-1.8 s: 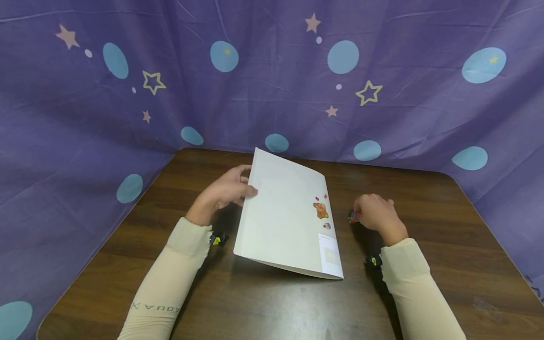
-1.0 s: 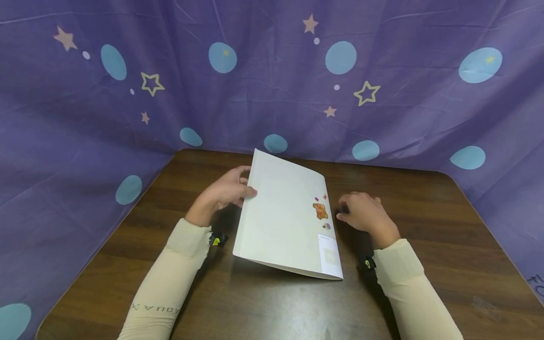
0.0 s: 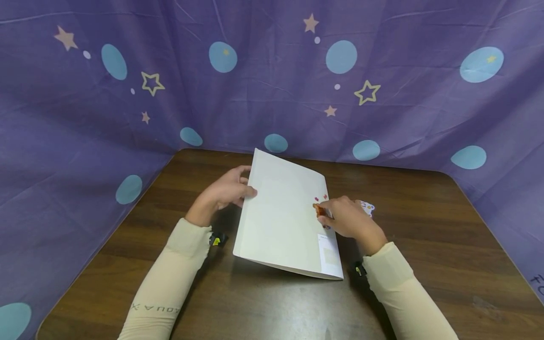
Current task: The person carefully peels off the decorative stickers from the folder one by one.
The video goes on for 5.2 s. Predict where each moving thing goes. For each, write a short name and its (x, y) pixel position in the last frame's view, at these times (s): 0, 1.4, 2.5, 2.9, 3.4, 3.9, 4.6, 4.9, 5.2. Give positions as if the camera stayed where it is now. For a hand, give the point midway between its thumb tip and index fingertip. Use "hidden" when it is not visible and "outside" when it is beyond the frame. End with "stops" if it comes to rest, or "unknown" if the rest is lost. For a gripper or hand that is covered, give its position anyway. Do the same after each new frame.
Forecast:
orange bear sticker: (319, 210) (317, 208) (321, 206) (326, 205) (335, 200) (354, 196) (358, 201) (353, 202) (352, 205)
right hand: (312, 215) (311, 213) (319, 209) (324, 206) (336, 201) (352, 198) (356, 205) (352, 210) (349, 214)

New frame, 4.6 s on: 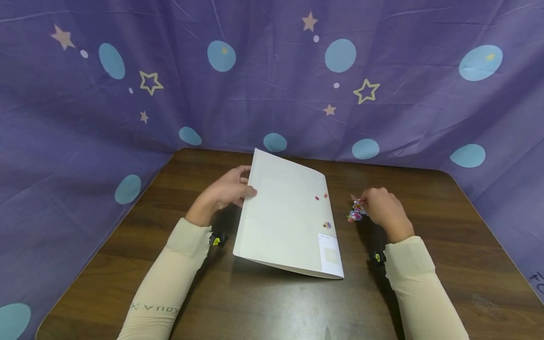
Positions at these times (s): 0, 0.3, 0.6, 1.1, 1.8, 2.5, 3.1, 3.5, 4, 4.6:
right hand: (355, 204) (352, 209) (348, 213) (345, 209) (332, 212) (321, 225) stops

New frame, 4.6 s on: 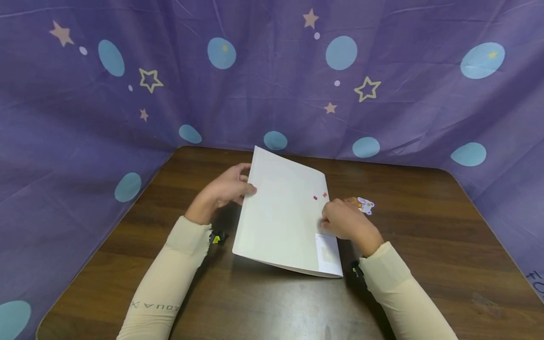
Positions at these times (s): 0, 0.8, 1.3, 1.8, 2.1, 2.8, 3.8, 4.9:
right hand: (322, 226) (317, 225) (320, 223) (319, 224) (322, 224) (324, 223) (320, 225) (312, 218)

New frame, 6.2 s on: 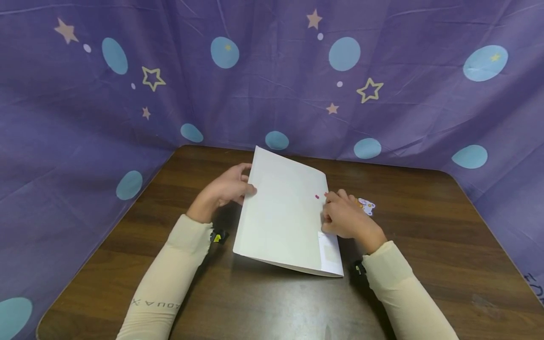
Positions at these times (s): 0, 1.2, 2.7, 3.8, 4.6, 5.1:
right hand: (325, 226) (357, 210) (348, 217) (331, 205) (319, 198) (320, 199)

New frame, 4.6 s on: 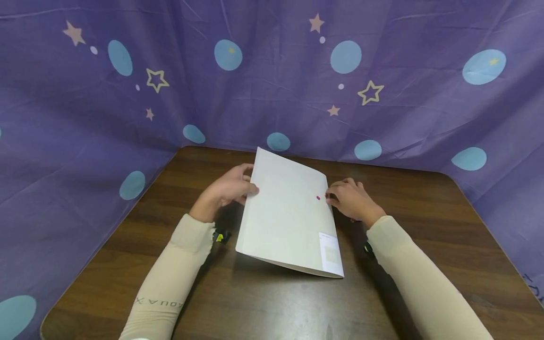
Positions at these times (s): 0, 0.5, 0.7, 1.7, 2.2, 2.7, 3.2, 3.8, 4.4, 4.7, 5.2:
right hand: (320, 199) (321, 200) (321, 199) (321, 198) (322, 196) (320, 198) (320, 197) (321, 196) (330, 197) (342, 200) (350, 209)

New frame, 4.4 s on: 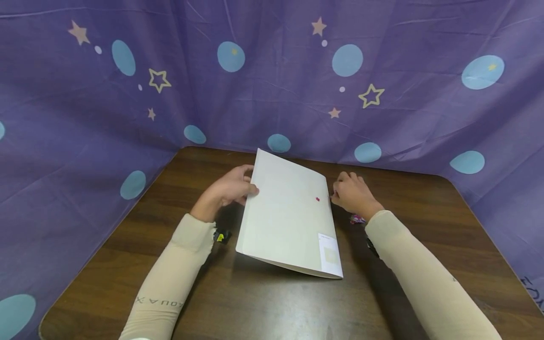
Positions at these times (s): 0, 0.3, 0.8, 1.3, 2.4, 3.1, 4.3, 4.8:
right hand: (330, 198) (343, 202) (350, 211) (347, 209) (315, 201) (310, 201) (319, 200) (344, 204)

